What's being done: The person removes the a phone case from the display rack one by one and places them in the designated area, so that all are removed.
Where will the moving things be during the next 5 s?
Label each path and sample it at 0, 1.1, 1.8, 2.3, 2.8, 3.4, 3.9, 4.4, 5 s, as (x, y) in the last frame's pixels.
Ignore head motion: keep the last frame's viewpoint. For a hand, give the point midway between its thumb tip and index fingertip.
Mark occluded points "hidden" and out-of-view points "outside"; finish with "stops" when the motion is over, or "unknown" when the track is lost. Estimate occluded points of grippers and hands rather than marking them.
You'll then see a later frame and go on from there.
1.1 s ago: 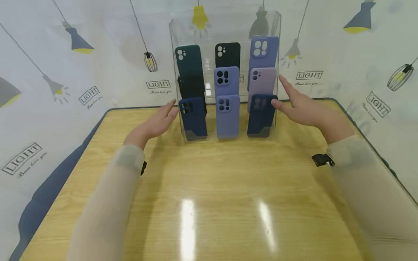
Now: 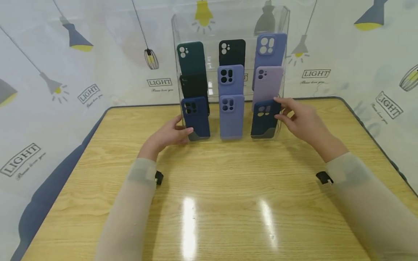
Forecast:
navy blue phone case: (266, 119) (261, 111) (231, 114) (211, 143) (198, 166) (185, 181) (181, 183) stops
right hand: (273, 109) (269, 102) (239, 102) (216, 127) (205, 147) (194, 161) (192, 164) (192, 165) (206, 134)

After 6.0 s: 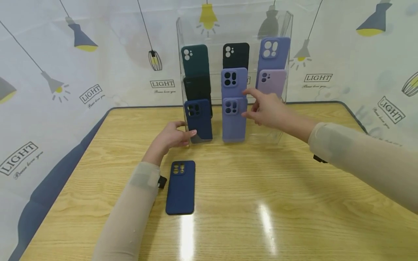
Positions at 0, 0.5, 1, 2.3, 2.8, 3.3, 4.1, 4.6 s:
periwinkle phone case: (234, 120) (234, 120) (233, 122) (232, 121) (231, 118) (230, 109) (219, 122) (216, 134)
right hand: (241, 106) (243, 111) (242, 114) (239, 114) (238, 109) (236, 101) (226, 112) (224, 122)

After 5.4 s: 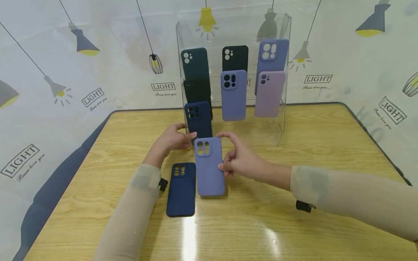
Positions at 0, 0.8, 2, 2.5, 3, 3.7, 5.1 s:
periwinkle phone case: (210, 167) (212, 186) (207, 188) stops
right hand: (218, 150) (218, 167) (215, 169) (214, 170) (215, 161) (206, 123) (209, 119)

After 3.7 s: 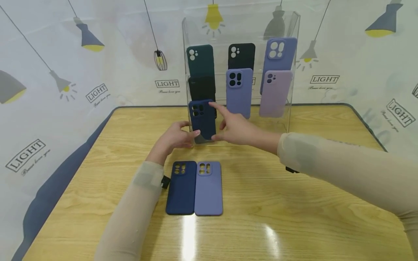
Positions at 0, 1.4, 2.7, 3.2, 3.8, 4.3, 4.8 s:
navy blue phone case: (203, 120) (203, 122) (204, 121) (203, 122) (207, 114) (218, 114) (225, 134)
right hand: (211, 121) (213, 118) (212, 115) (212, 115) (218, 109) (229, 106) (236, 124)

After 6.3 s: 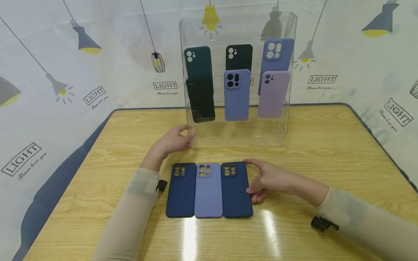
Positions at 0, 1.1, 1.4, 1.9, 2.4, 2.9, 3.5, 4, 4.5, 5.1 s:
lilac pink phone case: (274, 94) (274, 94) (274, 94) (274, 94) (270, 95) (262, 96) (264, 90) (268, 83) (271, 90) (272, 118)
right hand: (243, 172) (246, 158) (260, 121) (279, 83) (276, 86) (269, 93) (272, 90) (274, 84) (281, 85) (281, 104)

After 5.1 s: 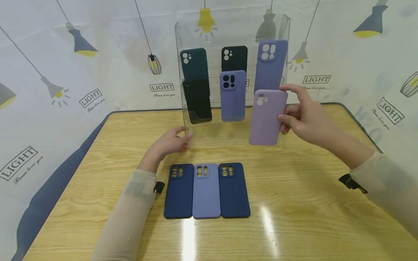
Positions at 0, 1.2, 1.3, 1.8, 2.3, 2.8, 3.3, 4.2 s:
lilac pink phone case: (267, 117) (263, 175) (263, 177) (262, 183) (260, 187) stops
right hand: (276, 104) (265, 157) (265, 158) (263, 163) (261, 168) (260, 168) (260, 159) (246, 87)

